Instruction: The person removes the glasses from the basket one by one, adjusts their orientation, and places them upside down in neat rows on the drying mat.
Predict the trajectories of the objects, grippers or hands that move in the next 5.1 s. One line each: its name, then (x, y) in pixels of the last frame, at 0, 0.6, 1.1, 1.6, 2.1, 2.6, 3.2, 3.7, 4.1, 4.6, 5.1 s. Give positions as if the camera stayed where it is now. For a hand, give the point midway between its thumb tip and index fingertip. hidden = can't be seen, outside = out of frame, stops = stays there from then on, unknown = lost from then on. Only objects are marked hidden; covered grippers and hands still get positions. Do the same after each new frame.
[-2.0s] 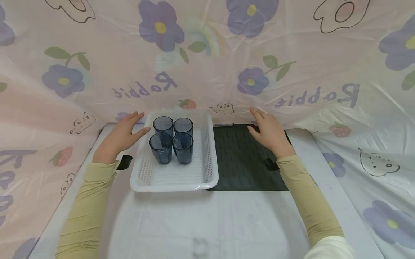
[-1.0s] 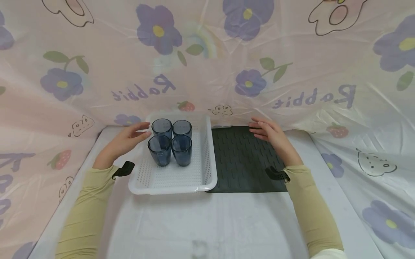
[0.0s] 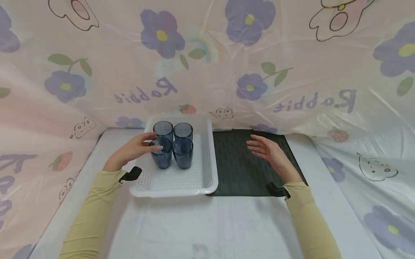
blue translucent glass: (161, 153) (161, 153) (161, 155) (159, 157) (156, 148) (153, 142) (152, 136) (165, 133) (175, 130) (187, 130) (199, 132)
left hand: (159, 140) (162, 147) (163, 150) (160, 153) (154, 145) (148, 140) (145, 134) (155, 130) (164, 128) (177, 128) (190, 130)

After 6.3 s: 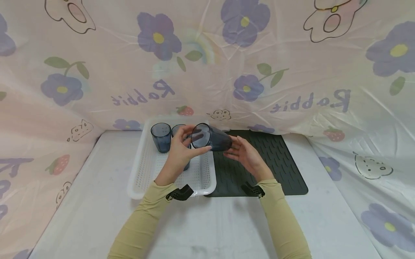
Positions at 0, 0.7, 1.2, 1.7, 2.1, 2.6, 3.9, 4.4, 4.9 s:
blue translucent glass: (211, 137) (213, 139) (214, 140) (217, 139) (223, 140) (227, 142) (247, 140) (258, 142) (269, 143)
left hand: (204, 137) (205, 138) (203, 137) (199, 136) (193, 135) (179, 131) (165, 138) (169, 141) (173, 142)
right hand: (233, 136) (230, 138) (228, 139) (233, 136) (240, 135) (245, 136) (266, 130) (277, 132) (286, 134)

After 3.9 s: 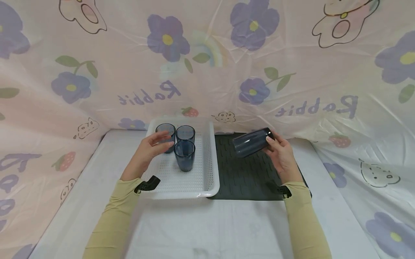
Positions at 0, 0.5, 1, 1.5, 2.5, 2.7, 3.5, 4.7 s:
blue translucent glass: (252, 142) (263, 145) (274, 146) (281, 148) (286, 150) (286, 150) (290, 151) (289, 151)
left hand: (171, 138) (174, 141) (178, 143) (180, 145) (184, 149) unknown
right hand: (271, 133) (282, 136) (291, 138) (295, 141) (297, 140) (297, 140) (301, 141) (300, 143)

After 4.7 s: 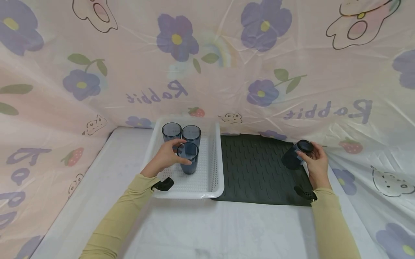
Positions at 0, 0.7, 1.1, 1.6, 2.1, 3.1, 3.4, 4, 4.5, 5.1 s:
blue translucent glass: (188, 158) (183, 159) (181, 155) (186, 145) (197, 140) (214, 140) (218, 139) (222, 139) (226, 138) (231, 140)
left hand: (190, 152) (184, 152) (177, 149) (174, 141) (182, 136) (201, 135) (204, 134) (208, 134) (212, 133) (217, 134)
right hand: (308, 147) (308, 147) (308, 147) (308, 147) (308, 147) (309, 148) (310, 147) (308, 141) (275, 142) (261, 144)

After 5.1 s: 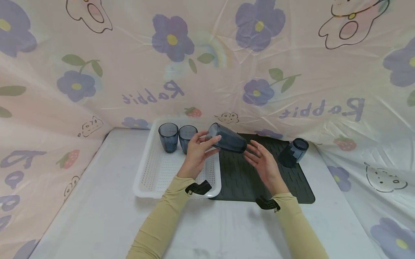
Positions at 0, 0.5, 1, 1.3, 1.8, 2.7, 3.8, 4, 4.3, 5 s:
blue translucent glass: (228, 139) (229, 141) (229, 141) (229, 141) (232, 142) (239, 143) (250, 147) (252, 147) (256, 148) (264, 151)
left hand: (214, 134) (216, 135) (217, 136) (218, 135) (219, 137) (217, 140) (207, 143) (202, 141) (191, 139) (163, 133)
right hand: (258, 143) (250, 143) (246, 143) (245, 143) (248, 142) (257, 141) (268, 142) (270, 143) (275, 144) (284, 148)

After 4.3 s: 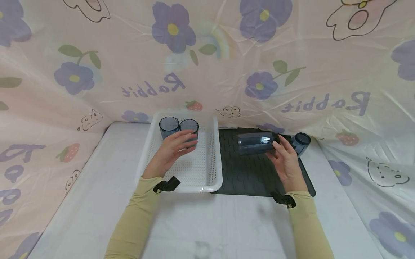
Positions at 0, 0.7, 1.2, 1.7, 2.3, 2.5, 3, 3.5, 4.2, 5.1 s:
blue translucent glass: (258, 143) (267, 147) (273, 149) (278, 148) (280, 148) (280, 148) (281, 149) (281, 149) (281, 150) (277, 150)
left hand: (193, 134) (164, 128) (155, 126) (154, 123) (155, 121) (158, 120) (163, 118) (168, 118) (170, 122) (170, 123)
right hand: (277, 139) (286, 143) (293, 144) (298, 144) (298, 142) (297, 142) (296, 143) (295, 143) (292, 144) (290, 143)

